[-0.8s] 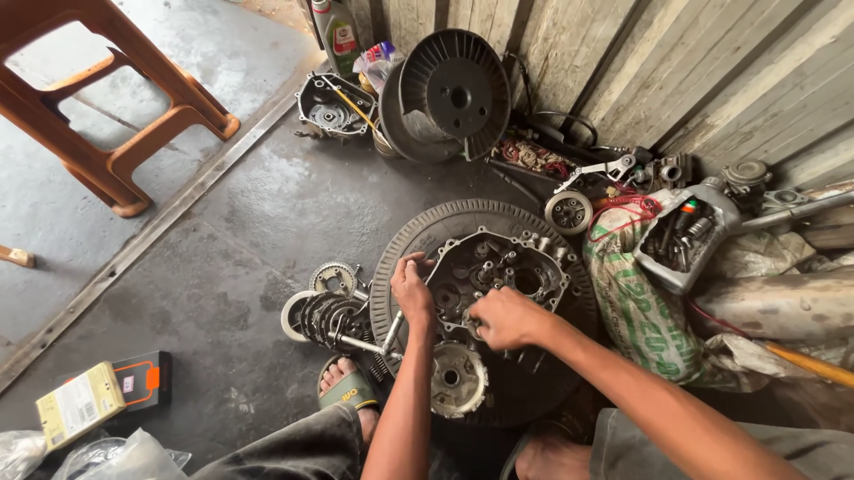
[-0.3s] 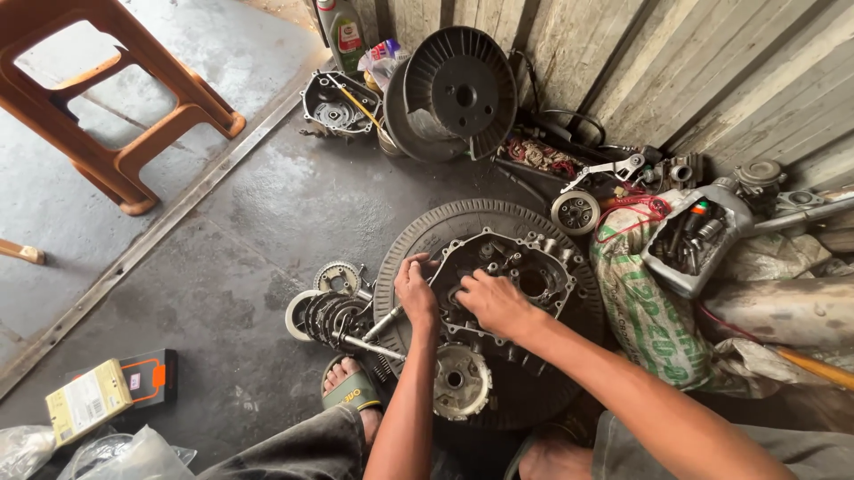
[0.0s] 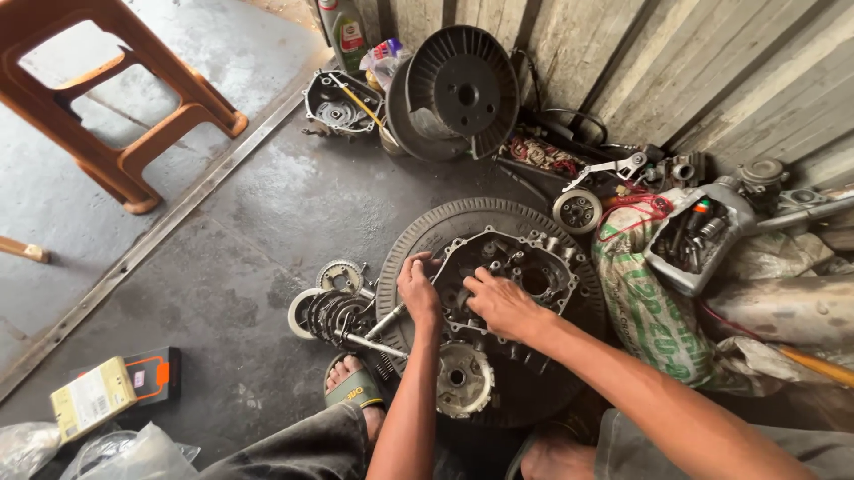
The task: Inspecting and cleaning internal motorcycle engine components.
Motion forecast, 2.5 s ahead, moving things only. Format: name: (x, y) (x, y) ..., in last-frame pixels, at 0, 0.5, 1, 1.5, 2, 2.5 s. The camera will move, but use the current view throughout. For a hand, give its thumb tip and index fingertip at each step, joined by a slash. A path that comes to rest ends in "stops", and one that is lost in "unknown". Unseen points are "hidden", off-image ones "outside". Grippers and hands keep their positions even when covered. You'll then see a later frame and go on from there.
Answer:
dirty grey cleaning rag: (462, 299) (464, 286) (467, 271) (466, 306) (456, 281) (450, 297)
right hand: (484, 309)/(479, 309) (479, 322)/(492, 320) (462, 268)/(474, 265) (487, 314)/(478, 310) (467, 275)/(463, 272) (463, 306)/(455, 292)

